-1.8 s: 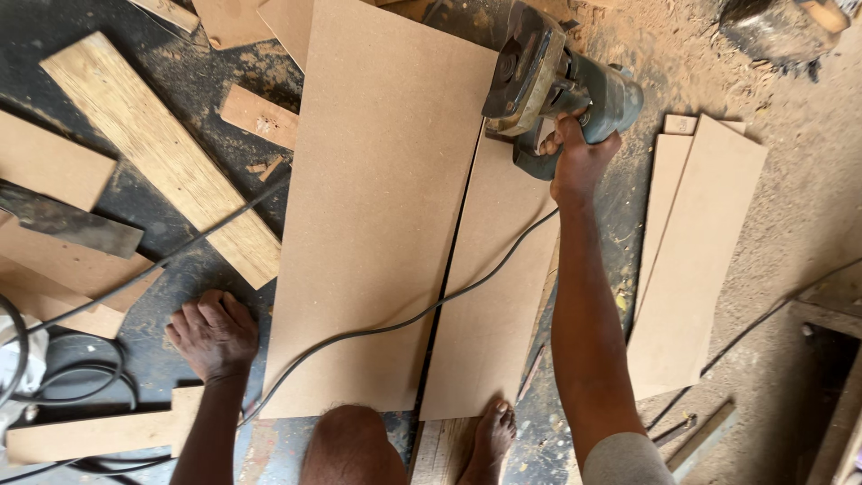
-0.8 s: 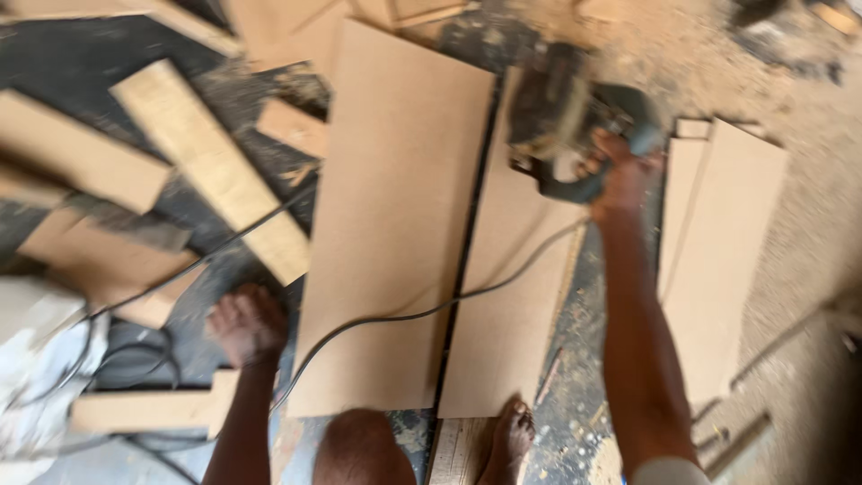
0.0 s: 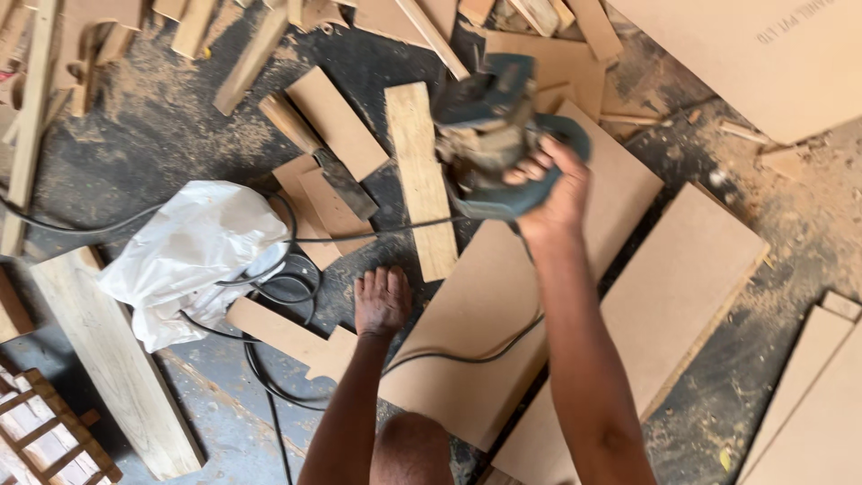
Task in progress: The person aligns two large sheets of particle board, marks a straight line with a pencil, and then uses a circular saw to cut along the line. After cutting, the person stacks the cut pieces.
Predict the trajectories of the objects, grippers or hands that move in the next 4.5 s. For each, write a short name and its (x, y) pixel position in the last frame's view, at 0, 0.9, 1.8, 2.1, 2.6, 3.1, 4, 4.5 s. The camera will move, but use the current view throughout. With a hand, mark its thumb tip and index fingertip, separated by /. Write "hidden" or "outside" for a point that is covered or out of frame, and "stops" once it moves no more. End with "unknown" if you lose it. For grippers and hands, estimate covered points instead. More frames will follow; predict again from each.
teal circular saw: (501, 137) (430, 84) (408, 72) stops
narrow particle board strip: (640, 337) (640, 337) (640, 337) (640, 337) (640, 337) (641, 358) (858, 287) (788, 111)
left hand: (407, 277)/(398, 268) (401, 271)/(393, 257) (415, 271)/(406, 268) (421, 277)/(412, 273) (425, 279)/(416, 277) (425, 281)/(416, 281) (417, 278)/(410, 274) (416, 273)/(409, 268)
right hand: (550, 141)/(554, 153) outside/(463, 8) (540, 325)/(583, 318) (542, 334)/(589, 328) (593, 365)/(663, 380) (603, 389)/(682, 415) outside outside

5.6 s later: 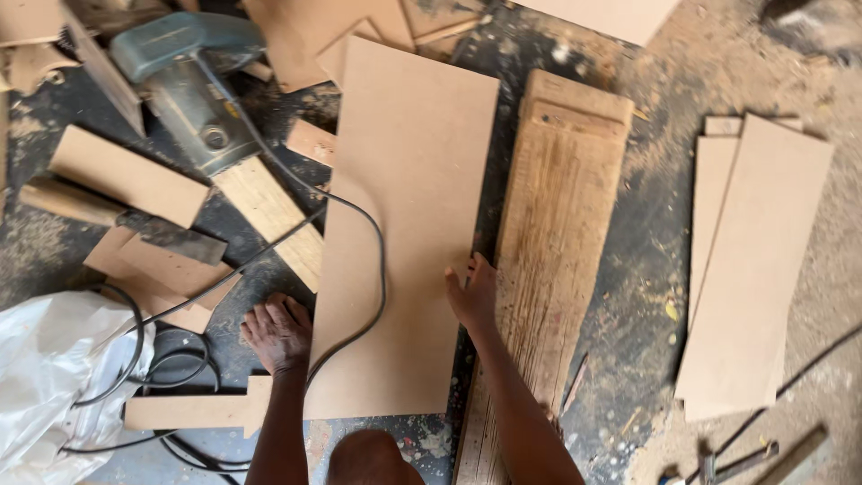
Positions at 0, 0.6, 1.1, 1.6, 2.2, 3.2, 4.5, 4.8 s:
wide particle board sheet: (401, 232) (436, 237) (515, 292) (516, 307) (521, 320) (511, 326) stops
left hand: (290, 291)/(280, 289) (296, 299)/(286, 300) (299, 310)/(287, 309) (304, 324)/(287, 327) (312, 355)/(287, 334) (343, 459)/(326, 448) outside outside
right hand: (442, 258)/(478, 240) (497, 293)/(509, 279) (567, 344)/(576, 324) (570, 360)/(576, 340) (571, 410)/(575, 395) outside outside outside

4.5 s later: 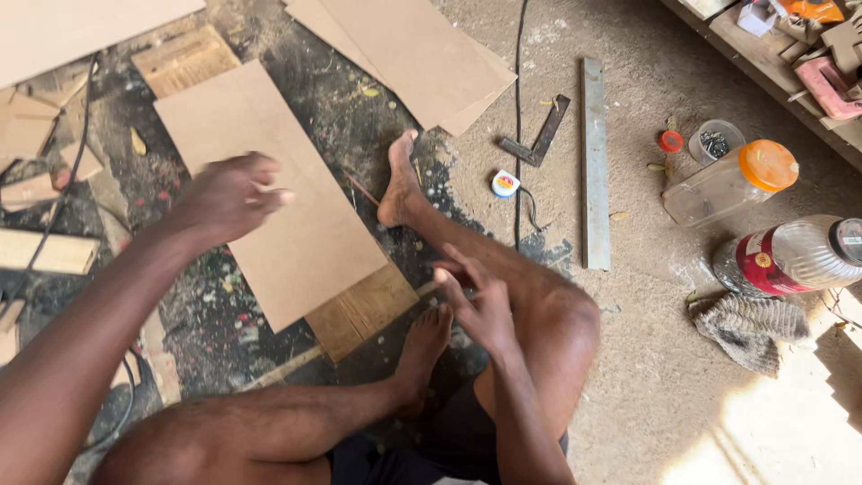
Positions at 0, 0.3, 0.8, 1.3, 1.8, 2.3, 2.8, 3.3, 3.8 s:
pair of cut particle board panels: (401, 51) (401, 51) (401, 51) (398, 48) (399, 53) (389, 88) (371, 169) (351, 181) (302, 191)
left hand: (290, 196)/(274, 174) (395, 132)/(374, 117) (429, 89)/(404, 91) (443, 85)/(428, 102) (424, 90)/(415, 95) (367, 128)/(357, 117) (321, 247)/(304, 233) (297, 274)/(283, 257) (288, 298)/(266, 284)
right hand: (440, 276)/(447, 245) (459, 259)/(470, 232) (471, 240)/(481, 223) (479, 241)/(487, 231) (476, 239)/(484, 233) (476, 229)/(485, 216) (449, 219)/(459, 215) (422, 247)/(426, 232) (371, 228)/(373, 213)

